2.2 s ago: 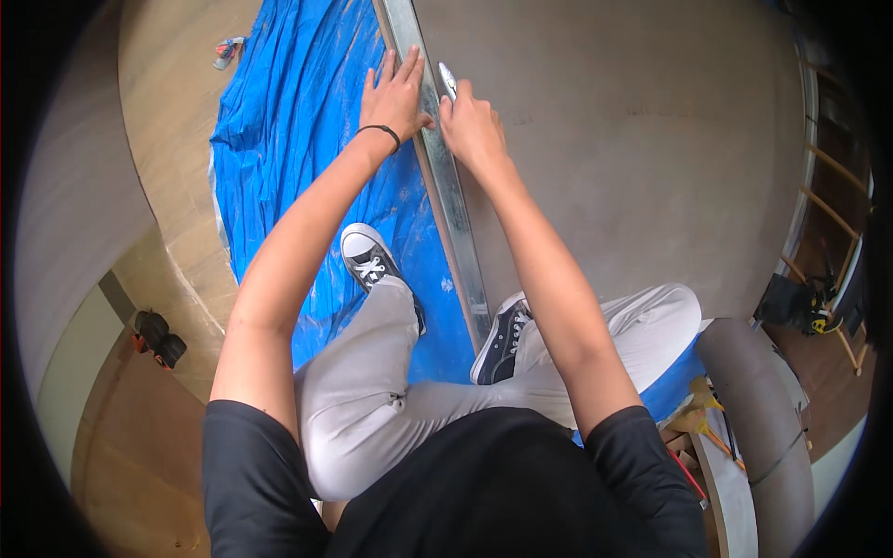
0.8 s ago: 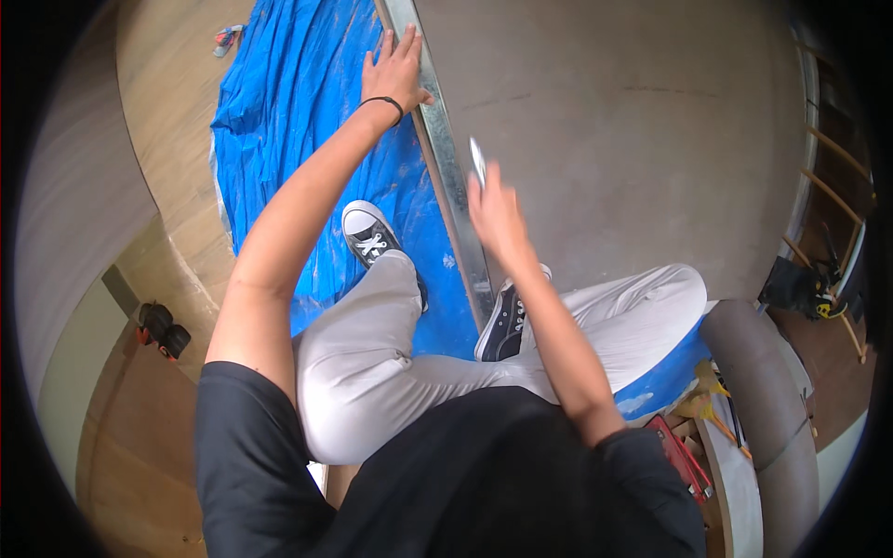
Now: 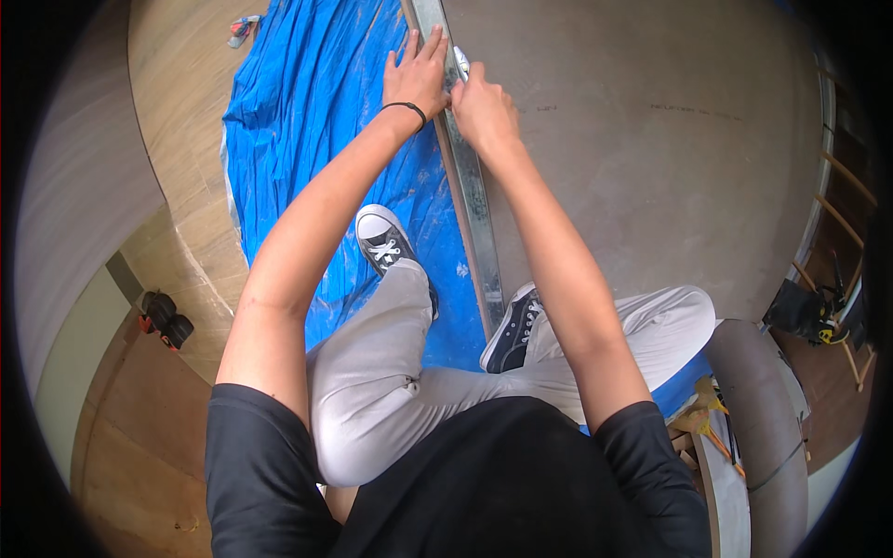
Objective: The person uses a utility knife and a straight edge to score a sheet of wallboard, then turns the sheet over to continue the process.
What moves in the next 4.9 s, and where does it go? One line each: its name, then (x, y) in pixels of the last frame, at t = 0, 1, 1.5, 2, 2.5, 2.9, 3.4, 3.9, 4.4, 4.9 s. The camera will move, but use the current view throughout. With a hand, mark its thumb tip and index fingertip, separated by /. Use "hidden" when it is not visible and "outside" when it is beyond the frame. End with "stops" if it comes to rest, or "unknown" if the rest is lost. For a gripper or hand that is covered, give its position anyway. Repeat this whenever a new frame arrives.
silver utility knife: (462, 66) (489, 147) (466, 68) (460, 69) (490, 205) (491, 144) (469, 81) (472, 90) (503, 228) (468, 82)
left hand: (449, 86)/(444, 34) (446, 103)/(444, 34) (448, 90)/(444, 35) (449, 83)/(444, 35) (450, 104)/(441, 32) (447, 98)/(443, 33) stops
right hand: (458, 84)/(474, 82) (485, 170)/(498, 169) (460, 86)/(476, 84) (453, 89)/(469, 87) (487, 222)/(500, 215) (484, 168)/(498, 165) (464, 98)/(479, 97) (466, 118)/(480, 114) (501, 243)/(511, 238) (462, 97)/(478, 98)

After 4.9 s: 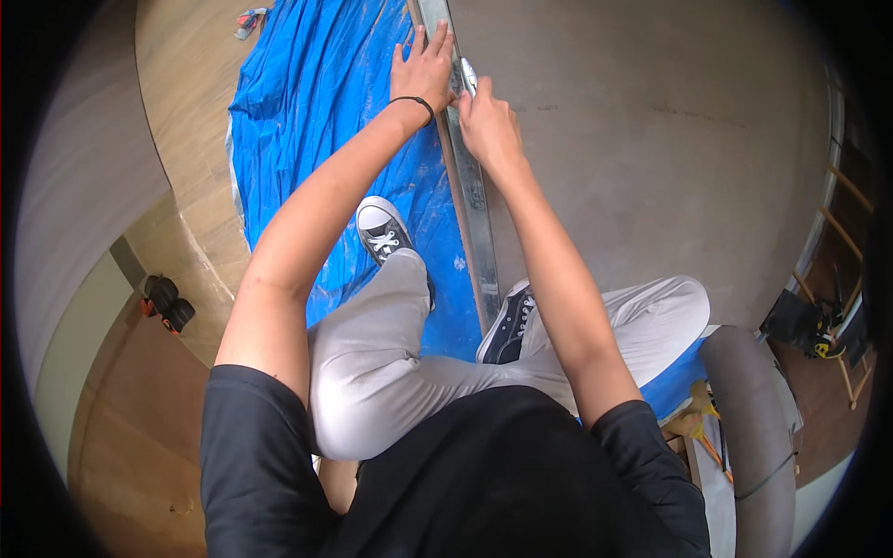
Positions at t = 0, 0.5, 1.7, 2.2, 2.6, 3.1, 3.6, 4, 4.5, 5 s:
silver utility knife: (470, 78) (458, 71) (508, 186) (502, 183) (480, 93) (469, 74) (466, 71) (460, 68) (482, 182) (493, 145)
left hand: (449, 92)/(449, 31) (447, 83)/(445, 31) (450, 93)/(452, 23) (460, 166)/(462, 95) (460, 159)/(465, 92) (466, 162)/(464, 91) (466, 154)/(466, 91) (468, 145)/(467, 97) (462, 167)/(461, 97) (464, 162)/(462, 94)
right hand: (464, 94)/(480, 94) (452, 93)/(470, 90) (485, 205)/(515, 193) (479, 201)/(512, 189) (472, 105)/(485, 106) (461, 89)/(476, 89) (455, 89)/(474, 89) (449, 87)/(472, 86) (479, 201)/(491, 196) (487, 164)/(499, 164)

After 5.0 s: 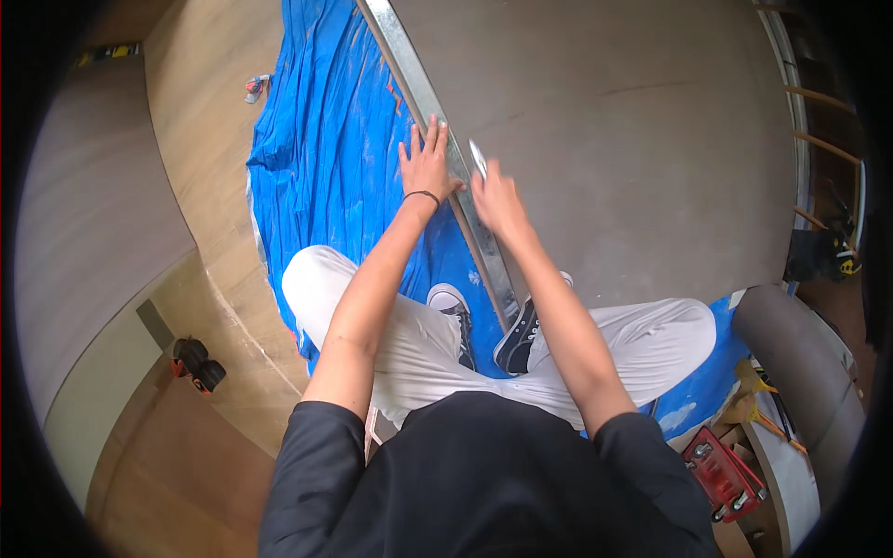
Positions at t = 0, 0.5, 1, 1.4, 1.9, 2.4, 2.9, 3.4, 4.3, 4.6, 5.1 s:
silver utility knife: (479, 160) (445, 106) (439, 99) (481, 205) (484, 175) (445, 114) (443, 106) (448, 116) (483, 163) (455, 125) (449, 114)
right hand: (477, 177)/(488, 177) (443, 119)/(456, 119) (436, 115)/(450, 111) (481, 222)/(491, 217) (481, 194)/(493, 193) (442, 125)/(456, 127) (439, 120)/(455, 122) (446, 136)/(461, 130) (480, 181)/(493, 179) (454, 139)/(466, 137) (444, 127)/(459, 128)

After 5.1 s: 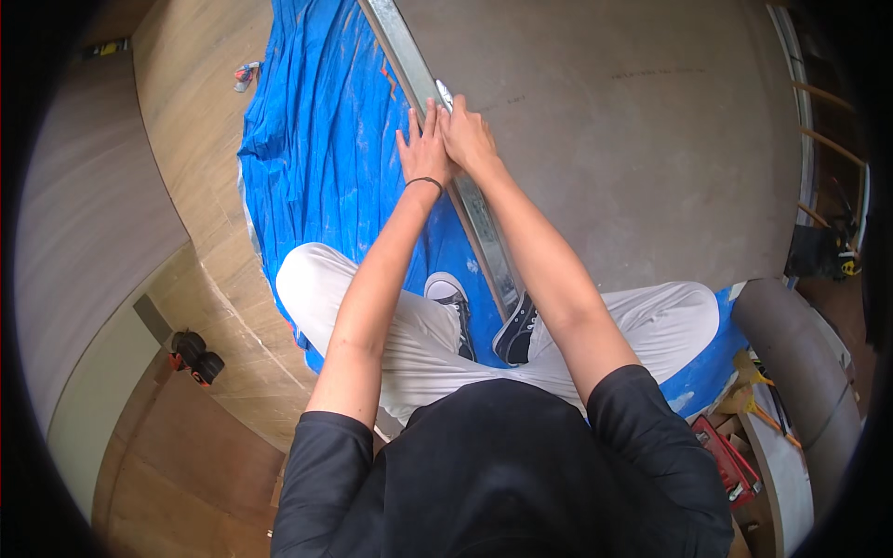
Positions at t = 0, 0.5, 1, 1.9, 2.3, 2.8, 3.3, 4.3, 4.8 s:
silver utility knife: (446, 98) (441, 92) (441, 89) (487, 202) (462, 112) (443, 90) (444, 93) (465, 109) (445, 95)
right hand: (442, 111)/(457, 112) (439, 108)/(453, 109) (437, 103)/(451, 105) (487, 220)/(497, 216) (459, 128)/(472, 128) (440, 104)/(454, 106) (440, 107)/(454, 106) (463, 123)/(475, 123) (441, 107)/(456, 108)

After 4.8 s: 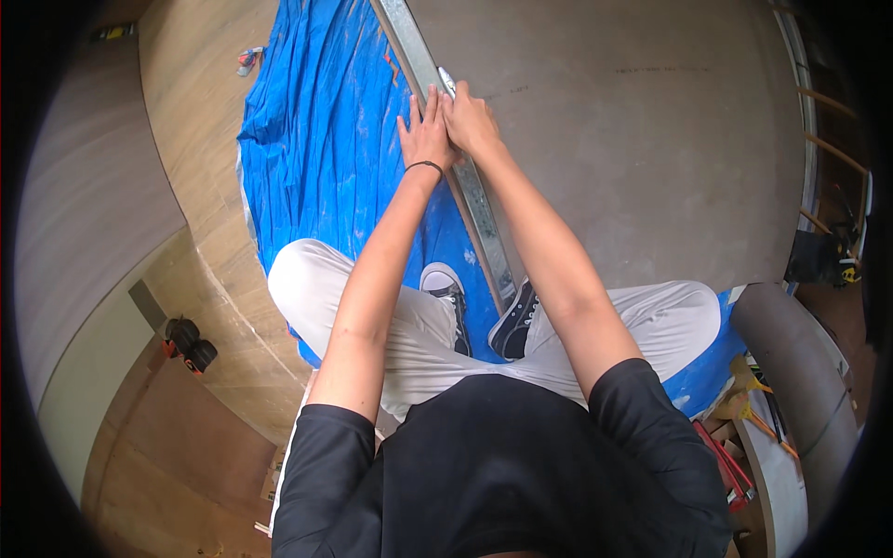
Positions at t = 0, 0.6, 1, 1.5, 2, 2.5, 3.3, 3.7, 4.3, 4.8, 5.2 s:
silver utility knife: (448, 84) (463, 133) (504, 264) (453, 79) (447, 80) (475, 166) (503, 203) (512, 188) (457, 87) (445, 75) (443, 67)
right hand: (443, 95)/(459, 97) (460, 149)/(471, 144) (504, 266)/(515, 263) (448, 90)/(463, 93) (444, 93)/(457, 94) (474, 180)/(485, 176) (487, 218)/(515, 206) (490, 214)/(522, 201) (455, 101)/(469, 100) (445, 91)/(458, 88) (441, 97)/(460, 77)

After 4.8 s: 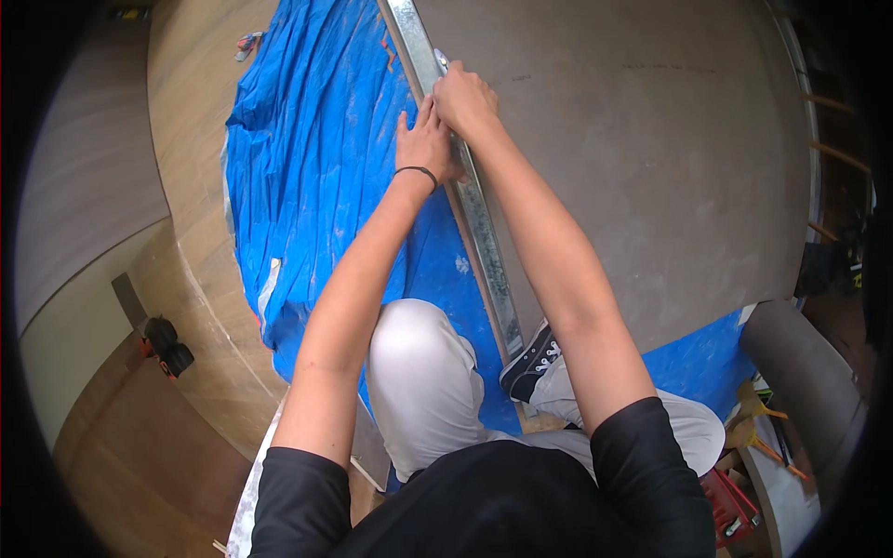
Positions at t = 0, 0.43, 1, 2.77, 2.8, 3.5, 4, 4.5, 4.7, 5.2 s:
silver utility knife: (442, 64) (440, 57) (458, 110) (441, 60) (441, 60) (448, 97) (470, 141) (504, 268) (509, 284) (462, 77)
left hand: (458, 180)/(452, 102) (459, 177)/(447, 102) (457, 159)/(442, 95) (459, 178)/(451, 97) (459, 178)/(452, 98) (458, 167)/(446, 99) (462, 164)/(444, 95) (458, 177)/(441, 95) stops
right hand: (441, 80)/(455, 80) (436, 86)/(458, 68) (457, 131)/(470, 124) (440, 80)/(455, 73) (439, 81)/(454, 73) (444, 107)/(461, 101) (470, 159)/(483, 153) (502, 280)/(514, 274) (506, 294)/(518, 290) (459, 92)/(474, 93)

